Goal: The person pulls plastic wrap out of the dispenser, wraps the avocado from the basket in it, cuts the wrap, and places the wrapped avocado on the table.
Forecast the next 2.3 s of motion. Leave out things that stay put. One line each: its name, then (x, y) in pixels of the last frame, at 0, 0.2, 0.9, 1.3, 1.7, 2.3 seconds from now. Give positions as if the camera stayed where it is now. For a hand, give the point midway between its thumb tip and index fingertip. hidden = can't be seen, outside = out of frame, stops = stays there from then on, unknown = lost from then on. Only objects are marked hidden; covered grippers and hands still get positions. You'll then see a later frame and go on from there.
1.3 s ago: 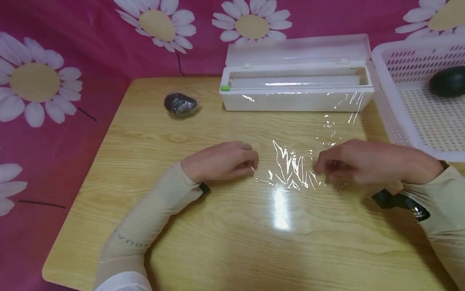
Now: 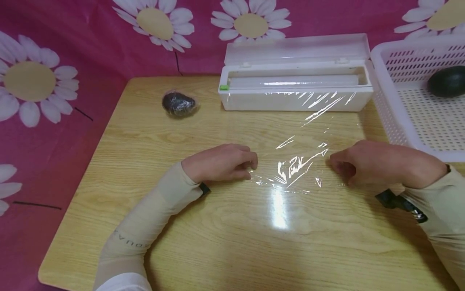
right hand: (348, 176) (349, 176) (356, 176) (358, 179) (350, 181) (348, 183)

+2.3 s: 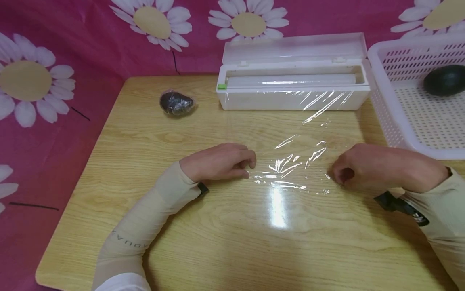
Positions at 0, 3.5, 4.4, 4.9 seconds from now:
dark green avocado: (445, 81) (454, 59) (360, 95) (288, 152)
right hand: (346, 182) (430, 59) (345, 104) (283, 153)

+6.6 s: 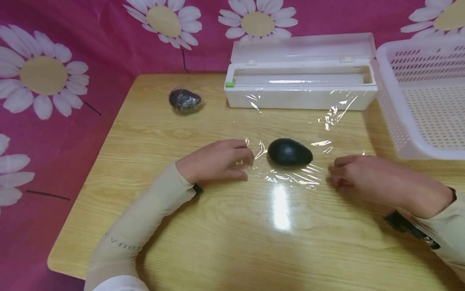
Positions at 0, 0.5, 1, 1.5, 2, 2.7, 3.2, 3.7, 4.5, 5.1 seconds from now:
clear plastic wrap sheet: (296, 140) (295, 138) (297, 133) (297, 128) (296, 125) (295, 125) (294, 126) (294, 126) (296, 125) (295, 121)
left hand: (254, 168) (243, 167) (250, 157) (261, 144) (276, 134) (288, 127) (259, 153) (265, 140) (286, 134) (292, 142)
right hand: (333, 187) (340, 184) (336, 168) (323, 141) (305, 133) (292, 143) (292, 144) (292, 148) (294, 146) (298, 140)

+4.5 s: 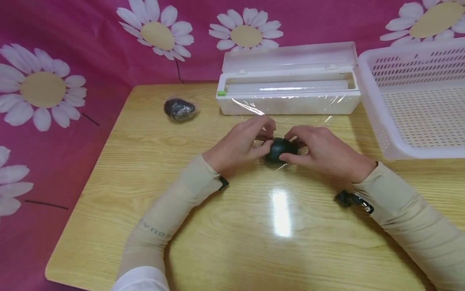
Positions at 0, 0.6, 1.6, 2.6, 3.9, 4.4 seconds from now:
dark green avocado: (280, 151) (277, 147) (278, 140) (277, 136) (277, 131) (277, 127)
clear plastic wrap sheet: (285, 129) (284, 126) (284, 122) (284, 118) (283, 116) (284, 113)
left hand: (275, 138) (281, 146) (277, 132) (276, 124) (275, 132) (276, 128)
right hand: (283, 150) (288, 143) (288, 140) (282, 136) (286, 132) (287, 129)

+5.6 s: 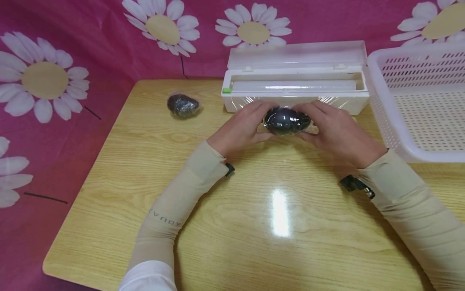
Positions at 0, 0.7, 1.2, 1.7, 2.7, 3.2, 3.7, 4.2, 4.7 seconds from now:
dark green avocado: (286, 121) (284, 124) (285, 125) (286, 127) (286, 132) (286, 132) (285, 133) (284, 133) (283, 138)
clear plastic wrap sheet: (290, 111) (289, 111) (289, 111) (289, 112) (289, 113) (289, 113) (288, 117) (286, 117) (278, 121)
left hand: (278, 123) (277, 124) (276, 125) (278, 125) (281, 128) (281, 126) (252, 93) (233, 87) (230, 98)
right hand: (295, 123) (294, 125) (296, 128) (295, 129) (286, 134) (285, 134) (290, 128) (293, 122) (272, 104)

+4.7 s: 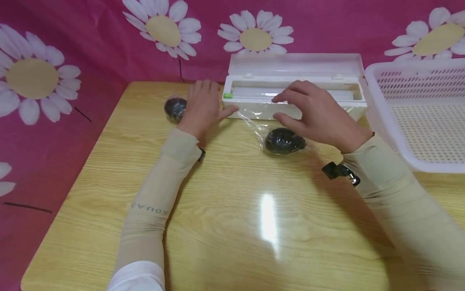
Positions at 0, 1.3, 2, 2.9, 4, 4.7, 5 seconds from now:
green slide cutter: (228, 95) (224, 94) (238, 97) (283, 98) hidden hidden hidden
right hand: (276, 111) (229, 97) (244, 98) (287, 100) (330, 101) (358, 103) (359, 104)

